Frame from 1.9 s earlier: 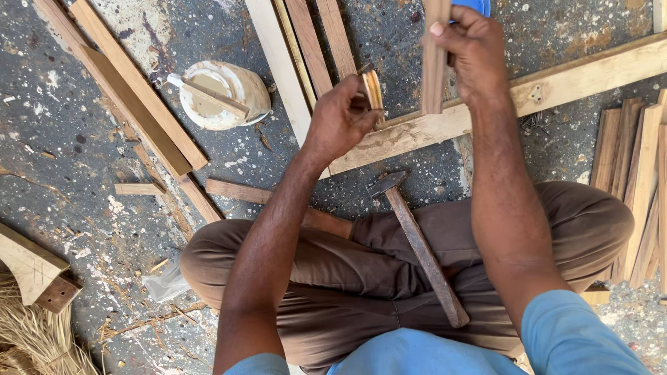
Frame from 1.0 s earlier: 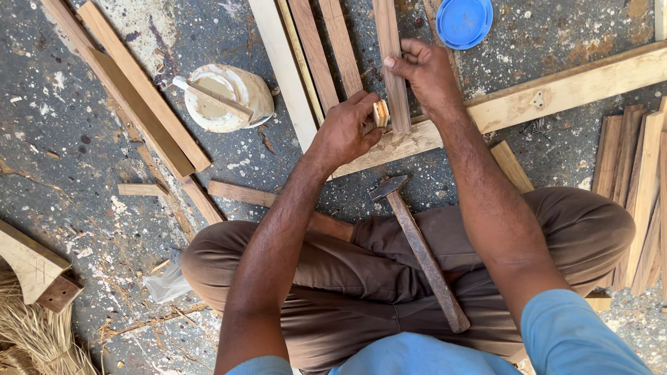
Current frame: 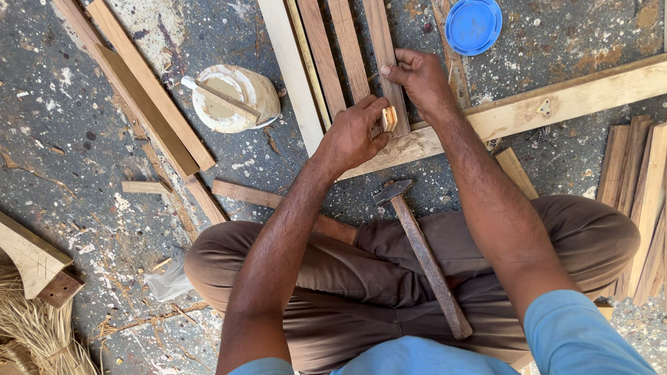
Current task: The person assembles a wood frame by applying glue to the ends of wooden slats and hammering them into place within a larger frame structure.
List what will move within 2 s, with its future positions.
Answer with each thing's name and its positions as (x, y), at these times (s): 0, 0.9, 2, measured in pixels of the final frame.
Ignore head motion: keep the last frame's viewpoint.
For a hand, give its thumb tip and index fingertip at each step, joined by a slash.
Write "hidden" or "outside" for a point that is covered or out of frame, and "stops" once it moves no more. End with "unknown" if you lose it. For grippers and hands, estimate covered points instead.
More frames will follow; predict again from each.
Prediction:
right hand: (383, 70)/(383, 57) (383, 67)/(381, 54) (386, 92)/(396, 61)

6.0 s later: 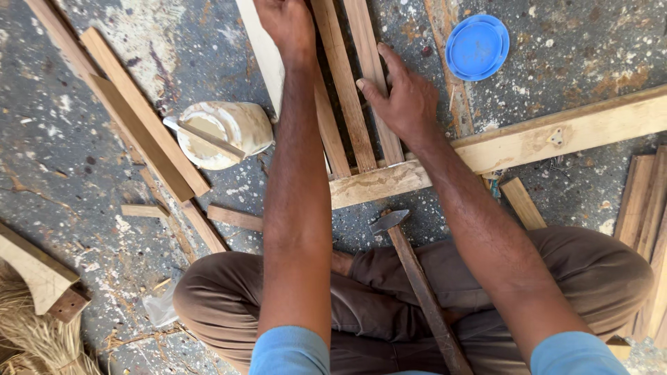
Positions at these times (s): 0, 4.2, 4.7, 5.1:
hammer with wooden handle: (423, 292) (402, 50) (454, 138) (483, 218)
right hand: (362, 81)/(385, 40) outside (431, 98)/(438, 69) (474, 184)/(482, 157)

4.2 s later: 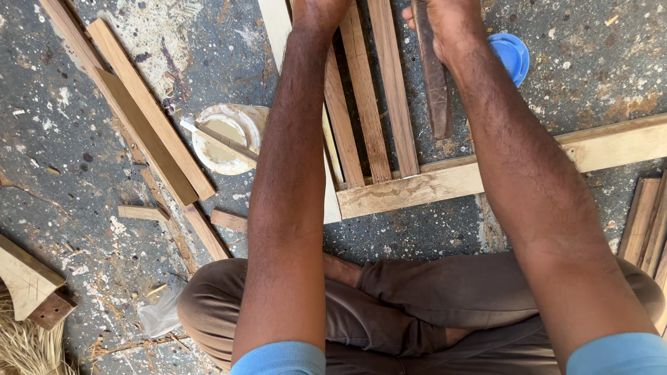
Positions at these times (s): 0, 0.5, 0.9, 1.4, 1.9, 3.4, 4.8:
small stack of short wood strips: hidden hidden hidden (378, 178) (403, 193) (407, 194) (410, 201)
hammer with wooden handle: (430, 57) (482, 151) (509, 241) (511, 264) (504, 265) (493, 266) (490, 262)
right hand: outside (464, 107)/(472, 78) (500, 196)/(507, 169) (498, 205)/(510, 176) (484, 209)/(498, 176) (466, 206)/(468, 173) (452, 203)/(451, 184)

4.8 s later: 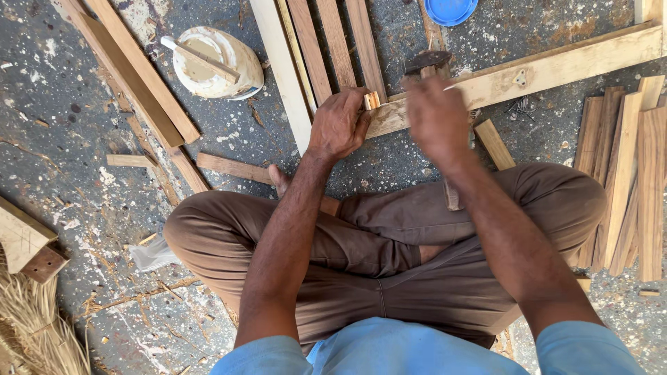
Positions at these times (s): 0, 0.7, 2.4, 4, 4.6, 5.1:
small stack of short wood strips: (372, 101) (379, 108) (301, 36) (295, 30) (295, 29) (295, 24)
left hand: (368, 113)/(364, 94) (369, 114)/(371, 96) (310, 39)/(307, 45) (308, 33)/(299, 37) stops
right hand: (409, 100)/(406, 82) (400, 123)/(389, 101) outside outside outside outside

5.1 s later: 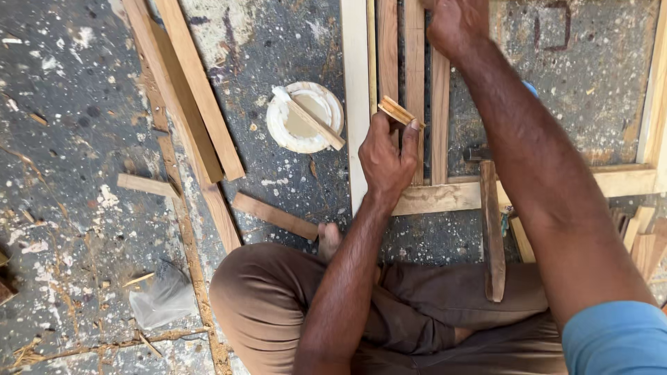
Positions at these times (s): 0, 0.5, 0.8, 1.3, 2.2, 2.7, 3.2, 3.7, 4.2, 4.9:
small stack of short wood strips: (399, 111) (402, 117) (402, 118) (400, 114) (419, 116) (440, 133) (464, 172) (489, 229) (460, 227) (454, 225)
hammer with wooden handle: (492, 221) (492, 221) (492, 221) (492, 221) (492, 221) (491, 220) (469, 310) (459, 300) stops
large pale wooden frame: (472, 195) (472, 195) (472, 195) (472, 195) (472, 195) (472, 195) (472, 195) (472, 195) (587, 260) (573, 249)
left hand: (411, 125)/(398, 124) (415, 126)/(401, 125) (413, 128)/(400, 128) (412, 124)/(399, 124) (423, 129)/(410, 122) (431, 143)/(416, 136) (452, 181)/(436, 173) (437, 225)/(431, 196) (406, 202)/(415, 180) (399, 196)/(417, 186)

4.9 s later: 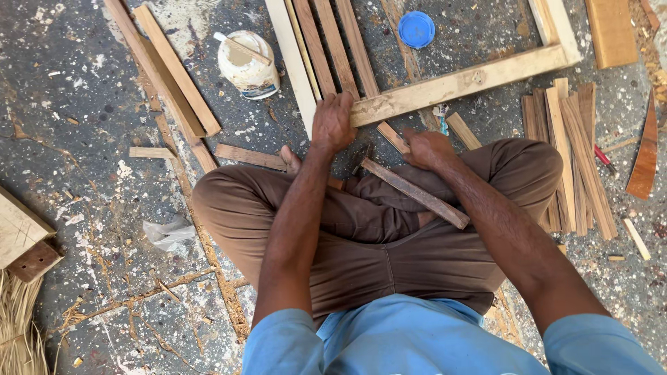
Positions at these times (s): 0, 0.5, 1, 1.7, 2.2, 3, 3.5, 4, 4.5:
small stack of short wood strips: (393, 136) (386, 127) (383, 127) (384, 135) stops
hammer with wooden handle: (407, 189) (407, 189) (407, 189) (407, 189) (407, 189) (407, 189) (407, 189) (398, 187) (430, 174)
left hand: (341, 126)/(348, 110) (348, 125)/(349, 107) (347, 125)/(348, 107) (365, 119)/(348, 101) (361, 105)/(346, 103) (403, 135)/(403, 124) (364, 101)/(363, 95) (369, 94)/(368, 87) (369, 94)/(369, 88)
right hand: (406, 159)/(412, 141) (386, 141)/(397, 129) (383, 141)/(395, 132) (455, 109)/(456, 107) (487, 124)/(497, 122) (410, 130)/(411, 125) (401, 170)/(405, 156) (407, 207)/(402, 177) (442, 211)/(442, 179)

